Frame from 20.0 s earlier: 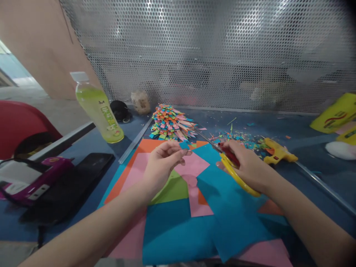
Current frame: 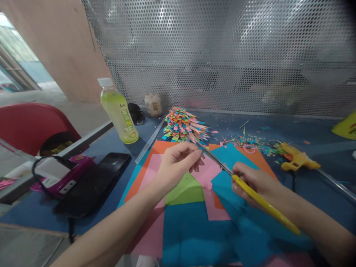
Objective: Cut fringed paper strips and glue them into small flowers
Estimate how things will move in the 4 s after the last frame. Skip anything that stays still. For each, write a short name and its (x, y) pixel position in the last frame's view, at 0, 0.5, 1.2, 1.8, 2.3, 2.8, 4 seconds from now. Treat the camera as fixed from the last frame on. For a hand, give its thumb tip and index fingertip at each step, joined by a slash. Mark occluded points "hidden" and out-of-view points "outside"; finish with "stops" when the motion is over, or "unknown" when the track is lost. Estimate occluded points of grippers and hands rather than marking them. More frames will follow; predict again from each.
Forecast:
yellow-handled scissors: (236, 179) (235, 176) (234, 160) (246, 149) (277, 130) (270, 137) (257, 151)
small blue paper cutout: (200, 152) (198, 146) hidden hidden hidden hidden (228, 163)
small blue paper offcut ring: (202, 157) (205, 165) (203, 171) (205, 163) (245, 128) hidden hidden
left hand: (202, 152)/(200, 159) (199, 149)/(198, 155) (201, 169)/(204, 174) (207, 158)/(206, 164) (249, 127)/(242, 125) (233, 142)/(229, 146) (227, 163)/(227, 166)
right hand: (224, 184)/(238, 186) (225, 181)/(238, 181) (228, 164)/(242, 162) (238, 149)/(254, 152) (273, 125)/(273, 134) (256, 131)/(250, 140) (229, 162)/(244, 151)

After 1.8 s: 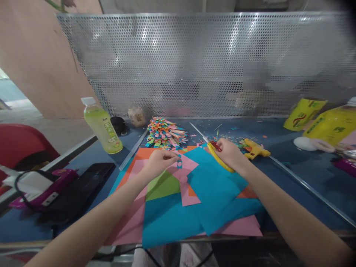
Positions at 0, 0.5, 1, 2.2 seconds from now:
yellow-handled scissors: (211, 148) (234, 130) (228, 136) (213, 147)
small blue paper offcut ring: (179, 162) (213, 131) hidden hidden
left hand: (181, 158)/(181, 164) (215, 130)/(212, 129) (201, 143)/(200, 147) (193, 159)/(195, 161)
right hand: (205, 148)/(217, 149) (230, 127)/(233, 134) (217, 133)/(216, 140) (194, 158)/(206, 148)

